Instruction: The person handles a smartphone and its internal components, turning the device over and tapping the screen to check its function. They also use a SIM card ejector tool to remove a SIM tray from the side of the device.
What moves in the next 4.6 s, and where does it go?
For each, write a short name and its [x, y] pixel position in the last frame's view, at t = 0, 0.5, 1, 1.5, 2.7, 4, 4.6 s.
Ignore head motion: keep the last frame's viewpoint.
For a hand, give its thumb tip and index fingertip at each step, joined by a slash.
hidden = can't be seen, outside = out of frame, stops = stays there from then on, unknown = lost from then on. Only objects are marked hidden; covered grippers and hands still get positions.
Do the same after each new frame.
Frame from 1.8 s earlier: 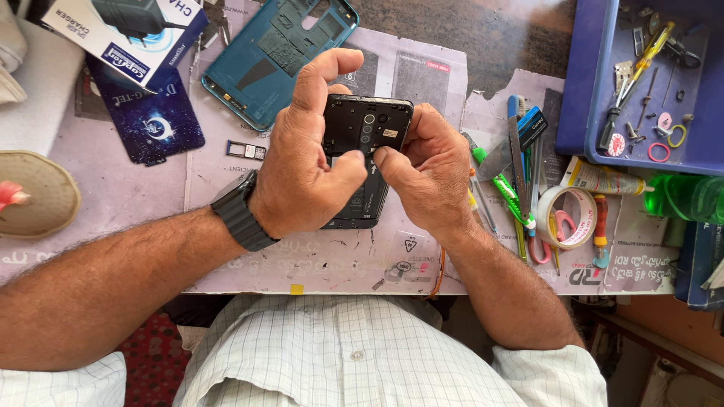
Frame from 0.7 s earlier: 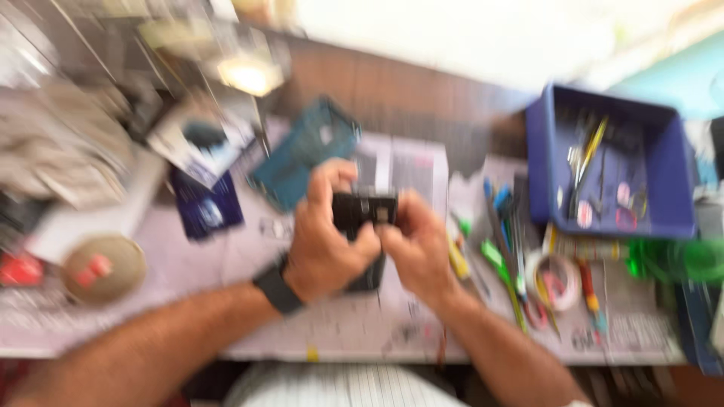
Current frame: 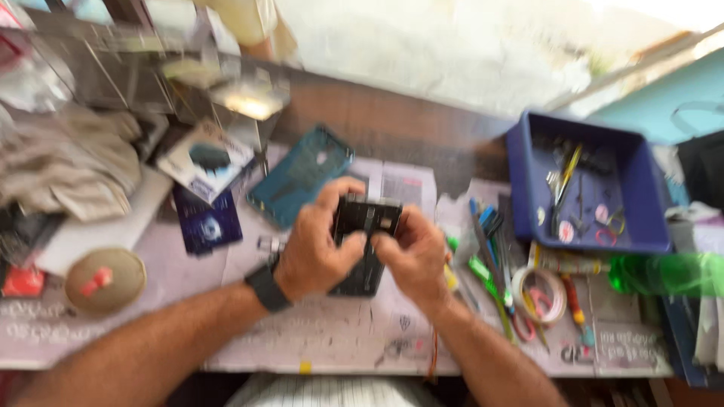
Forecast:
black smartphone: [363, 243] [371, 184] [366, 225] [343, 216] [361, 216] [359, 219] [355, 231]
left hand: [358, 235]/[359, 193] [362, 191]/[365, 166] [347, 216]/[360, 192] [334, 194]/[340, 183] [320, 192]/[370, 199] [331, 188]/[365, 197] [296, 200]/[373, 203]
right hand: [377, 235]/[380, 224] [390, 208]/[397, 165] [390, 229]/[366, 232] [384, 240]/[361, 232] [383, 252]/[371, 232] [377, 258]/[370, 232] [385, 272]/[384, 203]

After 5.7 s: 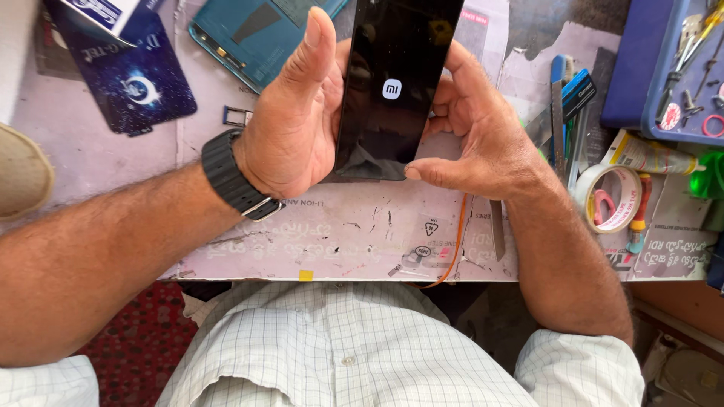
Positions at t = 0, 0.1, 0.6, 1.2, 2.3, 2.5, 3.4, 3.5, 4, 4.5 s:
black smartphone: [393, 83] [393, 81] [412, 71] [411, 75] stops
left hand: [305, 11]/[434, 42] [304, 12]/[437, 46] outside/[446, 35] [336, 6]/[444, 41] [336, 12]/[444, 44] [338, 15]/[444, 45] [351, 15]/[433, 44] [347, 15]/[432, 39] [347, 12]/[448, 38] [347, 19]/[447, 39]
right hand: [407, 169]/[430, 40] [410, 168]/[432, 40] [418, 161]/[437, 32] [417, 164]/[437, 37] [419, 158]/[435, 37] [419, 159]/[432, 42] [419, 155]/[430, 45] [418, 155]/[428, 46] [417, 156]/[430, 46] [423, 151]/[435, 45]

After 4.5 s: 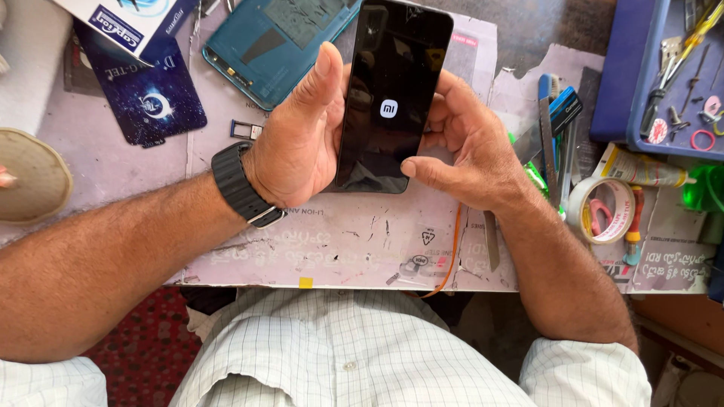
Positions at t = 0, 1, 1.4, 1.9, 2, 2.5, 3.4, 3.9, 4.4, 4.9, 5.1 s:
black smartphone: [390, 101] [391, 102] [392, 108] [409, 99] [418, 101] [415, 118] [427, 117] [425, 117] [423, 120] [420, 118] [414, 115]
left hand: [322, 53]/[418, 67] [327, 52]/[418, 77] [355, 80]/[401, 73] [396, 107]/[415, 72] [397, 102]/[414, 72] [396, 92]/[415, 78] [389, 119]/[411, 62] [388, 118]/[407, 63] [387, 120]/[405, 63] [394, 94]/[443, 104] [370, 63]/[441, 94]
right hand: [404, 167]/[412, 71] [409, 167]/[413, 76] [413, 152]/[414, 76] [434, 135]/[434, 88] [445, 130]/[445, 89] [429, 146]/[435, 112] [459, 134]/[444, 112] [454, 141]/[443, 114] [452, 143]/[438, 117] [451, 151]/[439, 118] [449, 147]/[444, 111]

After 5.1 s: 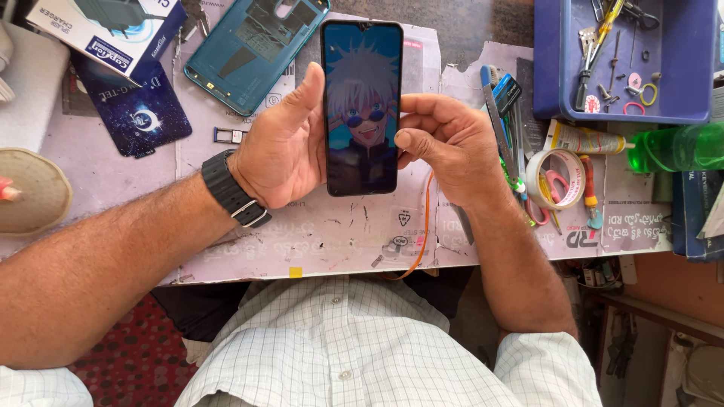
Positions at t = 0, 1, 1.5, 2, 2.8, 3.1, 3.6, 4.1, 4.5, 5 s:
black smartphone: [362, 107] [338, 104] [334, 106] [338, 102] [333, 99] [337, 101] [348, 109] [341, 106] [342, 104] [337, 101]
left hand: [308, 59]/[383, 86] [260, 59]/[359, 68] [263, 68]/[356, 70] [264, 68]/[347, 65] [251, 59]/[353, 66] [261, 71]/[356, 70] [277, 82]/[370, 85] [265, 77]/[360, 73] [268, 76]/[360, 79] [262, 74]/[356, 88]
right hand: [399, 134]/[392, 103] [345, 201]/[364, 106] [333, 221]/[343, 134] [325, 237]/[318, 149] [327, 240]/[320, 159] [326, 231]/[324, 155] [328, 221]/[331, 132] [345, 199]/[365, 129] [335, 217]/[344, 146] [343, 200]/[361, 141]

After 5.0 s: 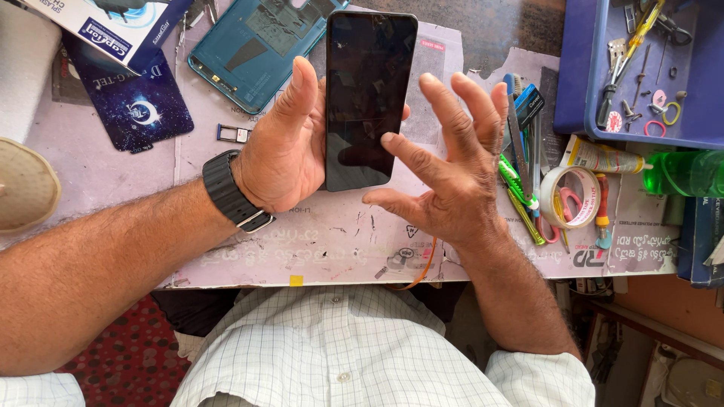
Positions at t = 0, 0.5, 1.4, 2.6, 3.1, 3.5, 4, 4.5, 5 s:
left hand: [292, 67]/[384, 87] [290, 65]/[389, 69] [289, 58]/[393, 80] [282, 53]/[384, 72] [287, 47]/[389, 77] [293, 43]/[394, 70] [300, 63]/[392, 93] [300, 62]/[395, 93] [306, 62]/[397, 91]
right hand: [360, 203]/[383, 142] [359, 229]/[378, 158] [376, 215]/[414, 143] [366, 230]/[380, 169] [373, 220]/[403, 138] [516, 197]/[556, 113] [598, 300]/[639, 234] [615, 309]/[653, 254] [580, 263]/[625, 219]

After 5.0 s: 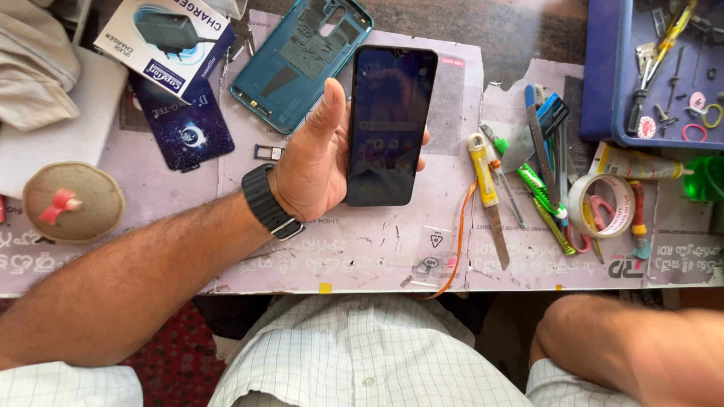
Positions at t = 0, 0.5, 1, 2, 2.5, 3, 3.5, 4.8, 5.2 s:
black smartphone: [389, 125] [387, 116] [382, 104] [396, 116] [401, 128] [401, 139] [402, 129] [419, 143] [413, 142]
small SIM card tray: [269, 153] [269, 153] [269, 153] [269, 153] [269, 153] [269, 153] hidden [352, 123] [352, 122]
left hand: [327, 86]/[412, 107] [326, 76]/[408, 92] [318, 59]/[407, 83] [344, 112]/[352, 140] [251, 150]/[250, 136] [260, 148]/[258, 140] [246, 135]/[248, 130] [343, 137]/[348, 130] [346, 129]/[351, 125]
right hand: [587, 260]/[633, 217] [430, 116]/[457, 84] [450, 108]/[457, 84] [423, 130]/[400, 107] [430, 126]/[407, 112] [427, 139]/[401, 124] [428, 127]/[402, 114] [442, 135]/[407, 120] [437, 136]/[404, 115]

